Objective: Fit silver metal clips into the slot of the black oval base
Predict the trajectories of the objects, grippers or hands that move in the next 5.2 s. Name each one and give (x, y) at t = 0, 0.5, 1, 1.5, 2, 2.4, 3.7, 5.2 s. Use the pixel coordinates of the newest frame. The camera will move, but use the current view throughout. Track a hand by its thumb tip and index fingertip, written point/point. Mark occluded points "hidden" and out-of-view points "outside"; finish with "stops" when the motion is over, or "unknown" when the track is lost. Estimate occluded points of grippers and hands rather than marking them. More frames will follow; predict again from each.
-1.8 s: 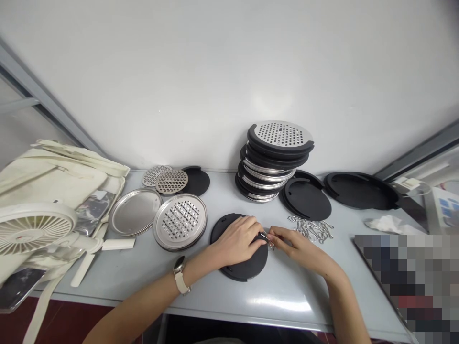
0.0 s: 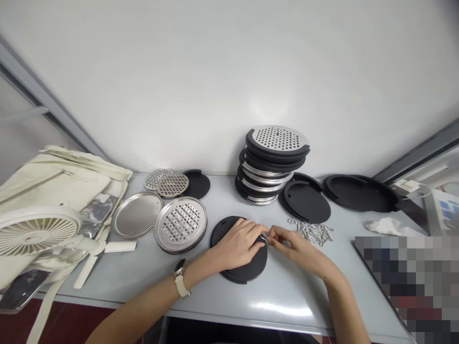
silver metal clip: (265, 237) (264, 237) (264, 237) (264, 238) (265, 237) (263, 238) (265, 239) (265, 247)
left hand: (264, 244)/(270, 236) (263, 244)/(267, 236) (264, 245)/(267, 235) (264, 245)/(267, 235) (263, 244)/(266, 235) (262, 244)/(264, 235) (262, 243)/(265, 239) (262, 246)/(258, 251)
right hand: (270, 238)/(274, 246) (270, 239)/(272, 249) (269, 239)/(275, 250) (269, 240)/(275, 253) (268, 240)/(275, 254) (268, 240)/(276, 255) (267, 239)/(274, 254) (264, 243)/(272, 258)

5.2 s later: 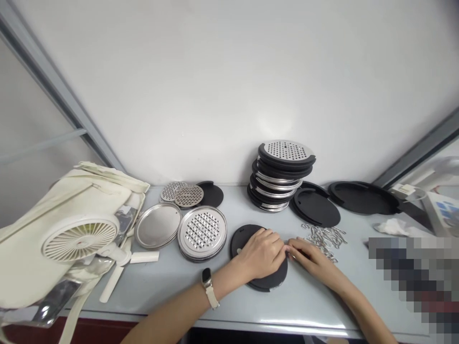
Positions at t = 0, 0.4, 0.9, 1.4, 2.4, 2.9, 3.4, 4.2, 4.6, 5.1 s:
left hand: (285, 247)/(280, 253) (280, 245)/(278, 252) (280, 251)/(283, 254) (285, 258)/(293, 251) (285, 258)/(283, 251) (286, 258)/(285, 252) (284, 256)/(285, 248) stops
right hand: (285, 246)/(294, 260) (286, 246)/(292, 260) (288, 254)/(295, 269) (290, 256)/(293, 271) (291, 256)/(297, 270) (291, 254)/(299, 269) (289, 253)/(293, 266) stops

